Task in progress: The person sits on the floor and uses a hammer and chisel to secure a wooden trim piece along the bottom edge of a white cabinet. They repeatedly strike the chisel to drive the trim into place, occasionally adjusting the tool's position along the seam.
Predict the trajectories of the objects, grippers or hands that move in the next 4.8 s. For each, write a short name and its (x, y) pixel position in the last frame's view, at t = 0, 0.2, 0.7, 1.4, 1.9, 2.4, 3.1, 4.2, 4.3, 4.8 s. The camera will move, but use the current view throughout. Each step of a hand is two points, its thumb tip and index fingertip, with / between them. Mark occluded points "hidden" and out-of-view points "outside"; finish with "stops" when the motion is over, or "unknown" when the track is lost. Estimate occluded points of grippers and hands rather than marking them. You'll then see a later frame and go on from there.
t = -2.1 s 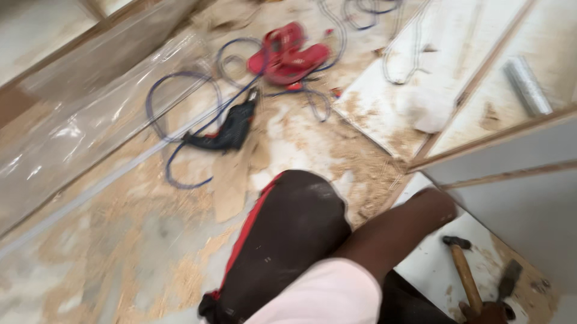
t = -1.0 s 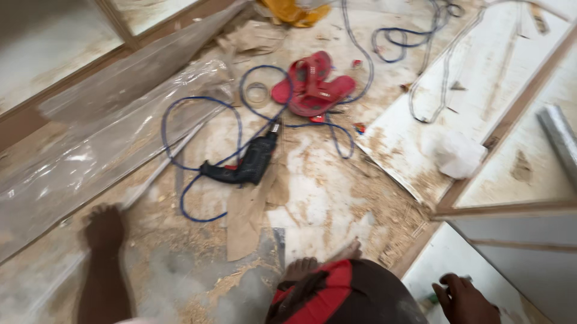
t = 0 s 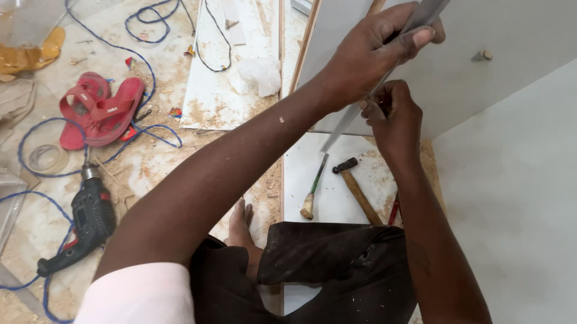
long grey-white trim strip: (397, 52) (411, 25) (399, 12) (397, 7) (396, 4) outside outside outside outside (395, 9)
left hand: (429, 33)/(437, 29) (425, 38)/(424, 26) (372, 14)/(380, 10) (381, 5)/(380, 17) (367, 11)/(372, 6) outside/(366, 3) (361, 16)/outside (364, 18)/(361, 10) (365, 19)/(361, 11) (362, 19)/(359, 17)
right hand: (362, 100)/(371, 95) (360, 95)/(362, 88) (355, 75)/(360, 76) (352, 69)/(360, 61) (351, 68)/(357, 60) (349, 68)/(356, 54) (354, 72)/(358, 61) (352, 71)/(360, 64) (351, 72)/(359, 68) (351, 73)/(357, 71)

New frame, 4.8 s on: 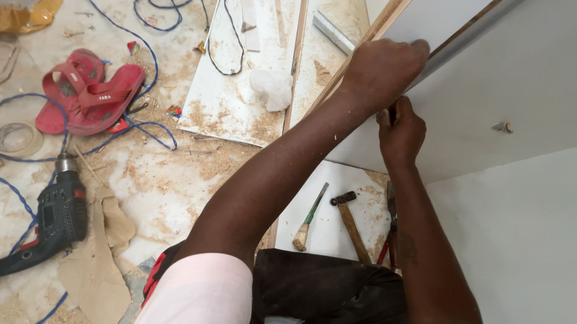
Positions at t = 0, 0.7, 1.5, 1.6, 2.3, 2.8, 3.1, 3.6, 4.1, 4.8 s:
long grey-white trim strip: (442, 58) (446, 46) hidden hidden hidden (417, 149) (320, 164) (175, 185) (198, 214) (198, 214)
wide chisel with brown handle: hidden hidden (392, 219) (392, 219) (392, 219) (392, 219) (392, 219) (392, 219) (378, 205) (326, 188)
left hand: (405, 61)/(403, 59) (409, 60)/(403, 61) (427, 43)/(419, 48) (428, 43)/(419, 52) (427, 48)/(418, 62) (430, 130)/(440, 106) (320, 116)/(324, 93) (117, 279)/(101, 283) (177, 186)/(165, 177) (328, 193)/(324, 201)
right hand: (380, 110)/(387, 109) (353, 127)/(361, 127) (313, 161)/(313, 165) (310, 165)/(310, 169) (307, 170)/(308, 173) (316, 173)/(320, 172) (295, 208)/(300, 199) (385, 243)/(399, 235) (379, 221)/(373, 225) (329, 207)/(323, 211)

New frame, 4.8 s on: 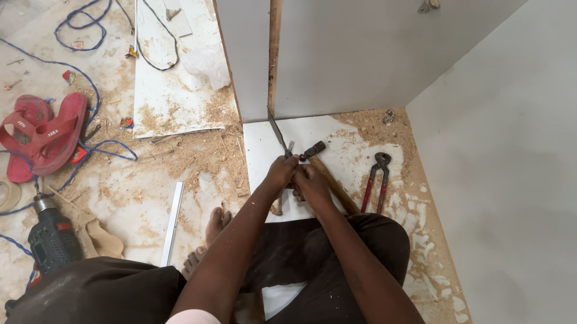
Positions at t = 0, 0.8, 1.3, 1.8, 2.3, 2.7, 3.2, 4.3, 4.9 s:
wide chisel with brown handle: (287, 151) (271, 158) (266, 155) (278, 159) (282, 162) (284, 165) (279, 159) stops
wooden-handled hammer: (332, 182) (331, 170) (359, 171) (359, 171) (356, 174) (382, 156) (372, 179) (339, 210) (330, 240)
narrow chisel with green collar: (279, 200) (279, 200) (281, 176) (345, 163) stops
left hand: (295, 156)/(296, 165) (274, 155)/(277, 163) (269, 154)/(272, 164) (282, 157)/(283, 166) (292, 165)/(286, 169) (291, 169)/(286, 170) (282, 159)/(282, 160) stops
right hand: (294, 170)/(293, 175) (331, 171)/(339, 167) (274, 188)/(288, 195) (351, 184)/(372, 181) (356, 191)/(366, 193) (385, 172)/(400, 171) (383, 202)/(393, 191) (334, 222)/(341, 204) (332, 246)/(336, 228)

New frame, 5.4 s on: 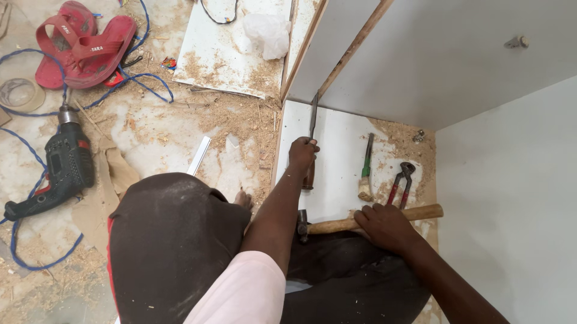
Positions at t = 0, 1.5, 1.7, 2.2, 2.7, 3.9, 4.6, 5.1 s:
wooden-handled hammer: (365, 221) (359, 193) (357, 193) (366, 207) (365, 208) (372, 210) (380, 200) (389, 206)
right hand: (358, 230)/(361, 216) (350, 203)/(358, 189) (349, 202)/(357, 187) (355, 217)/(362, 202) (354, 215)/(361, 199) (364, 215)/(375, 208) (369, 212)/(379, 208) (377, 208)/(388, 211)

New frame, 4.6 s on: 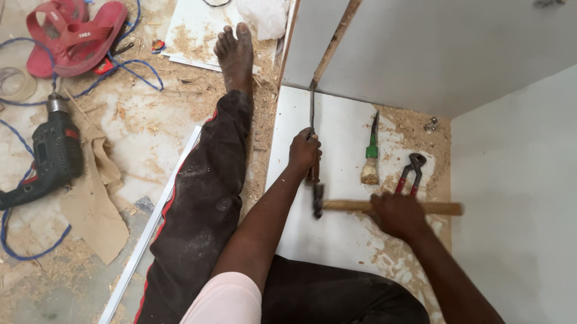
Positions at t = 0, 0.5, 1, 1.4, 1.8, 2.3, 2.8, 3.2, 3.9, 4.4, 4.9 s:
wooden-handled hammer: (379, 208) (387, 217) (378, 234) (389, 199) (377, 215) (381, 224) (381, 226) (380, 227) (372, 229) (355, 231) (348, 218)
left hand: (316, 137)/(316, 131) (314, 136)/(312, 132) (313, 134)/(313, 132) (313, 135)/(313, 130) (314, 134)/(314, 131) (321, 147)/(313, 136) (318, 142)/(315, 135) (312, 138)/(311, 131) (307, 138)/(305, 131) stops
right hand: (364, 221)/(377, 215) (373, 219)/(386, 222) (366, 246)/(375, 233) (372, 210)/(385, 202) (362, 225)/(374, 220) (364, 226)/(380, 226) (364, 227)/(380, 229) (363, 228)/(381, 231) (357, 234)/(374, 228) (340, 239)/(356, 227) (332, 228)/(348, 220)

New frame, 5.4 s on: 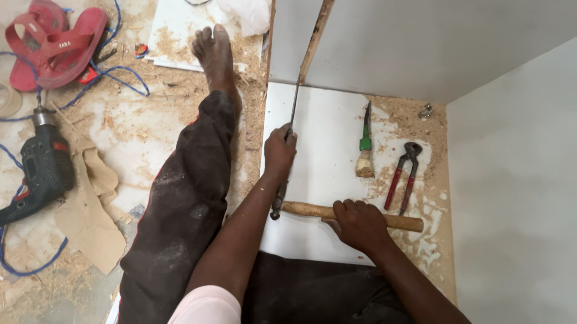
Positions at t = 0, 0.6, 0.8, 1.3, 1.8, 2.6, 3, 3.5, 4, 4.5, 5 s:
wide chisel with brown handle: (290, 131) (292, 131) (292, 130) (292, 129) (292, 132) (289, 129) (290, 128) (299, 128) (300, 133) (323, 154) (363, 184)
wooden-handled hammer: (343, 215) (344, 216) (344, 216) (342, 215) (338, 221) (339, 221) (354, 216) (368, 219) (369, 182) (416, 179) (426, 179)
narrow chisel with green collar: (365, 142) (365, 142) (365, 142) (365, 142) (365, 142) (365, 142) (365, 142) (365, 142) (365, 142) (365, 142) (393, 154)
left hand: (295, 135)/(291, 127) (296, 134)/(294, 128) (296, 134)/(294, 127) (295, 133)/(293, 126) (295, 134)/(292, 126) (290, 132)/(290, 126) (294, 130)/(292, 125) (302, 134)/(300, 125) (304, 141)/(299, 130) (321, 168)/(320, 146) (368, 174)/(383, 165)
right hand: (325, 223)/(341, 214) (329, 224)/(345, 214) (329, 224)/(345, 214) (327, 223)/(343, 214) (327, 225)/(344, 215) (326, 231)/(340, 220) (337, 224)/(352, 215) (365, 233)/(376, 237) (371, 204)/(368, 208) (407, 192)/(407, 197) (413, 195)/(413, 199)

